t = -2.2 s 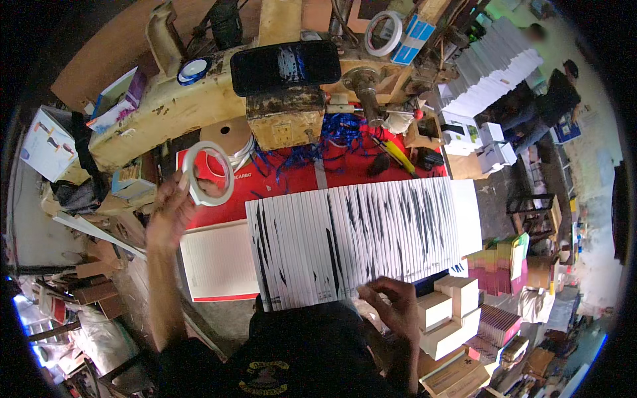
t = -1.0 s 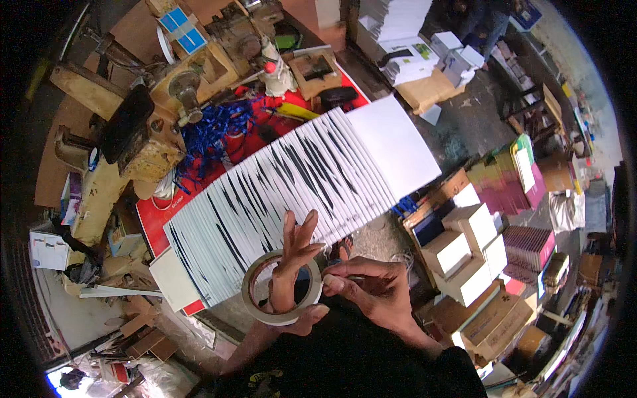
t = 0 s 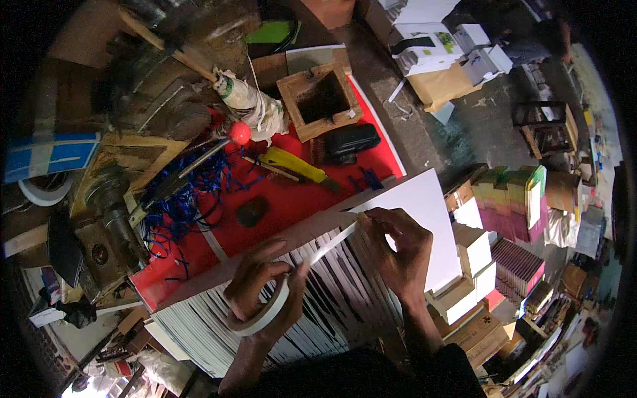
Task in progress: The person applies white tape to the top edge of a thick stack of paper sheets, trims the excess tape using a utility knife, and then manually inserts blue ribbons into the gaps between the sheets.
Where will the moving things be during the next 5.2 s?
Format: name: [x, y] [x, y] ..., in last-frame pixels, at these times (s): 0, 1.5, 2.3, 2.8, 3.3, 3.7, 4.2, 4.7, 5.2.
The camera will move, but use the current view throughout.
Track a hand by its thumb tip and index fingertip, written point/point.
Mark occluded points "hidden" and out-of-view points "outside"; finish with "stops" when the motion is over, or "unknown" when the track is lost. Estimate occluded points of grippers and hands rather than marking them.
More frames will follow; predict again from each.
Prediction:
white tape roll: [259, 304] [262, 311] [266, 312] [187, 331] [196, 332] [198, 333] [204, 334] [193, 338] [142, 332]
left hand: [302, 268]/[287, 267] [301, 268]/[289, 269] [302, 270]/[290, 264] [221, 302]/[206, 301] [221, 296]/[211, 298] [225, 296]/[212, 296] [220, 301]/[217, 292] [224, 308]/[207, 297] [162, 320]/[154, 319]
right hand: [365, 225]/[366, 212] [365, 227]/[367, 214] [326, 254]/[319, 242] [320, 253]/[308, 242] [300, 263]/[288, 255] [297, 263]/[285, 256] [286, 269]/[274, 261] [250, 285]/[235, 281] [241, 286]/[229, 281]

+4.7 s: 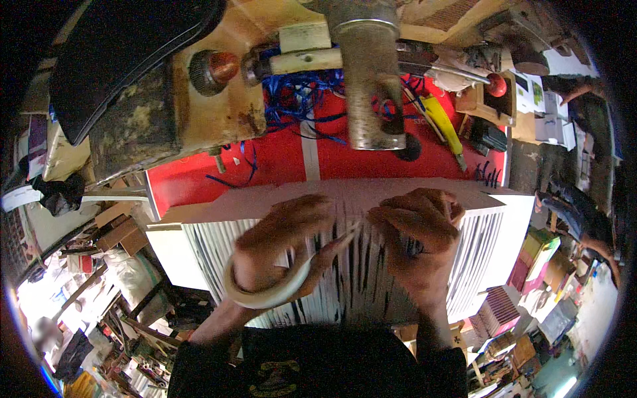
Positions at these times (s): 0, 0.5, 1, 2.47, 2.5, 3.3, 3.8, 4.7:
white tape roll: [267, 277] [149, 240] [152, 235] [169, 247] [170, 246] [174, 243] [176, 240] [180, 230]
left hand: [333, 243]/[323, 222] [187, 231]/[174, 225] [185, 219]/[180, 220] [200, 223]/[194, 225] [200, 222]/[194, 225] [205, 223]/[199, 223] [208, 216]/[203, 221] [204, 210]/[208, 219]
right hand: [384, 225]/[380, 215] [373, 222]/[371, 211] [358, 223]/[356, 212] [287, 218]/[281, 208] [286, 218]/[281, 208] [266, 221]/[271, 207] [262, 220]/[264, 206] [213, 220]/[213, 212]

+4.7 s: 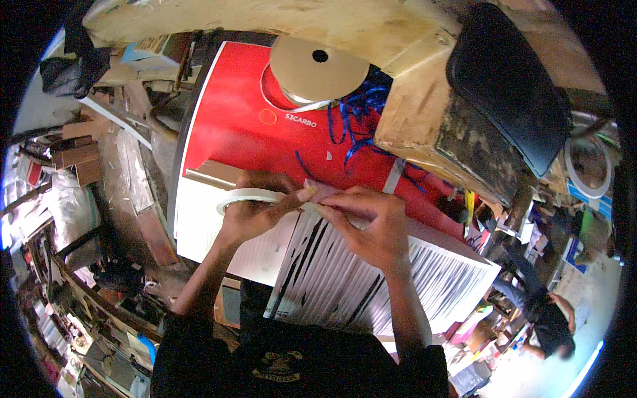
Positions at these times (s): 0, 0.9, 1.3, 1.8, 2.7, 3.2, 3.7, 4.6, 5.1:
white tape roll: [253, 200] [240, 193] [247, 187] [236, 189] [264, 191] [236, 160] [245, 110] outside [393, 393]
yellow utility knife: [471, 204] [465, 204] [463, 204] [506, 271] [305, 265] [320, 215] [374, 307] [389, 282] [389, 282]
left hand: [308, 194]/[297, 202] [284, 195]/[272, 190] [293, 192]/[277, 192] [276, 186]/[267, 189] [319, 198]/[305, 197] [281, 145]/[284, 151] [267, 129]/[268, 121] outside/[404, 385] outside
right hand: [325, 210]/[324, 200] [470, 225]/[467, 215] [454, 203]/[462, 188] [512, 275]/[518, 268] [343, 256]/[348, 247] [352, 203]/[358, 192] [344, 319]/[361, 311] [386, 368]/[375, 353] [392, 375]/[395, 364]

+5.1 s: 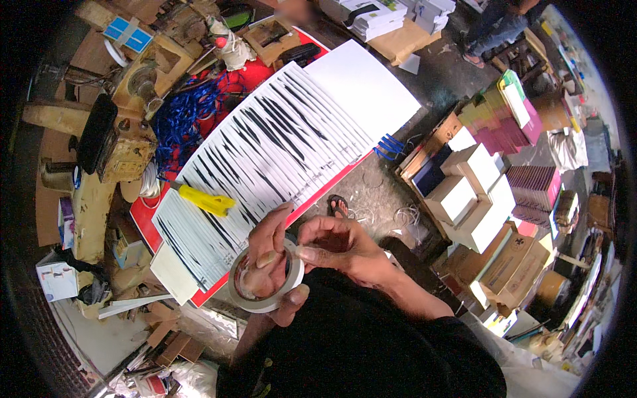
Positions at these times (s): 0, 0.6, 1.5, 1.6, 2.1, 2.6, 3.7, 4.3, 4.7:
white tape roll: [267, 275] [298, 211] [314, 199] [314, 201] [315, 200] [299, 213] [192, 304] stops
left hand: [298, 292]/[255, 242] [343, 184]/[332, 167] [341, 163]/[331, 164] [340, 163]/[331, 161] [339, 163]/[330, 161] [338, 183]/[332, 169] [208, 286]/[204, 288] [212, 286]/[208, 287] [212, 285]/[209, 284]
right hand: [304, 256]/[293, 241] [360, 179]/[358, 172] [378, 137]/[377, 132] [381, 133]/[378, 129] [373, 133]/[374, 133] [355, 159]/[355, 150] [305, 208]/[302, 204] [255, 251]/[252, 248] [242, 262]/[242, 260]

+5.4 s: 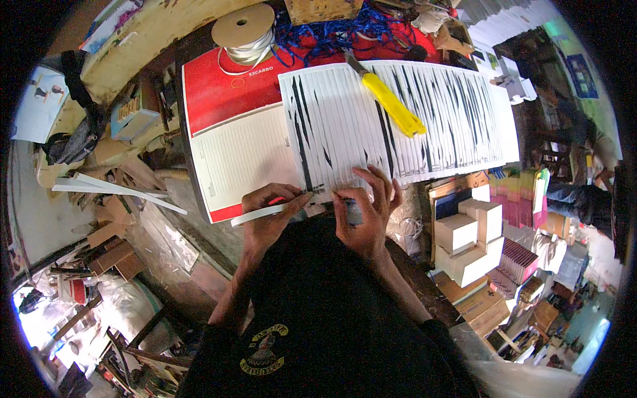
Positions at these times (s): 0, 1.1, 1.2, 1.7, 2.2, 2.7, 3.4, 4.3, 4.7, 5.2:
white tape roll: [260, 214] [267, 216] [266, 214] [265, 211] [213, 167] [220, 91] [233, 78] [229, 82] stops
yellow utility knife: [390, 101] [330, 170] [328, 195] [318, 211] [346, 244] [348, 177] outside outside stops
dark brown rubbing block: [416, 54] [416, 54] [416, 54] [416, 54] [416, 54] [416, 54] hidden [445, 44] [531, 60] [500, 66]
left hand: [304, 198]/[296, 197] [303, 205]/[302, 201] [302, 205]/[300, 203] [302, 208]/[300, 203] [230, 139]/[236, 122] [249, 75]/[237, 81] [252, 78]/[226, 82] [476, 160]/[488, 135] [495, 161]/[503, 141] [490, 162]/[492, 149]
right hand: [339, 198]/[343, 193] [350, 186]/[342, 159] [340, 217]/[339, 195] [325, 244]/[332, 211] [340, 260]/[343, 236] [337, 193]/[352, 171] [400, 8]/outside [435, 53]/[438, 40] [525, 62]/[537, 52] [489, 75]/[501, 55]

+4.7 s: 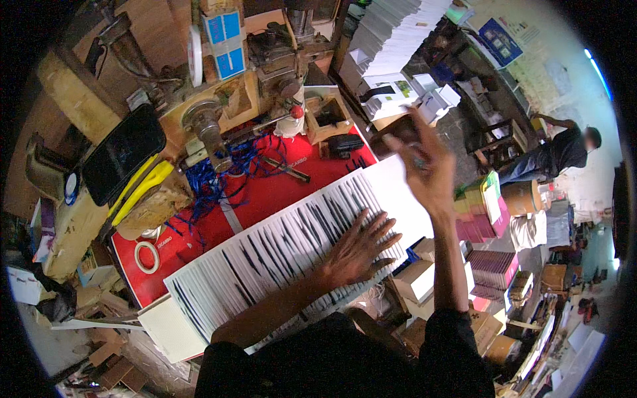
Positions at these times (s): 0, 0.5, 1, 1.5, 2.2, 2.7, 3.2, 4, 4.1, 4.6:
dark brown rubbing block: [398, 137] [360, 168] [335, 186] [351, 166] [282, 203] [247, 221] [212, 236] [170, 270] [162, 282] [259, 347]
left hand: [392, 261]/[401, 231] [389, 262]/[394, 238] [382, 272]/[382, 253] [341, 297]/[342, 262] [248, 346]/[252, 324] [247, 337]/[248, 319] [253, 338]/[251, 319] [262, 340]/[252, 320] [264, 342]/[251, 327] [225, 326]/[218, 297]
right hand: [394, 138]/[410, 108] [356, 175]/[364, 142] [339, 196]/[351, 162] [346, 182]/[381, 142] [271, 216]/[273, 180] [233, 246]/[225, 212] [197, 263]/[186, 235] [162, 290]/[139, 266] [155, 299]/[132, 280] [235, 370]/[231, 349]

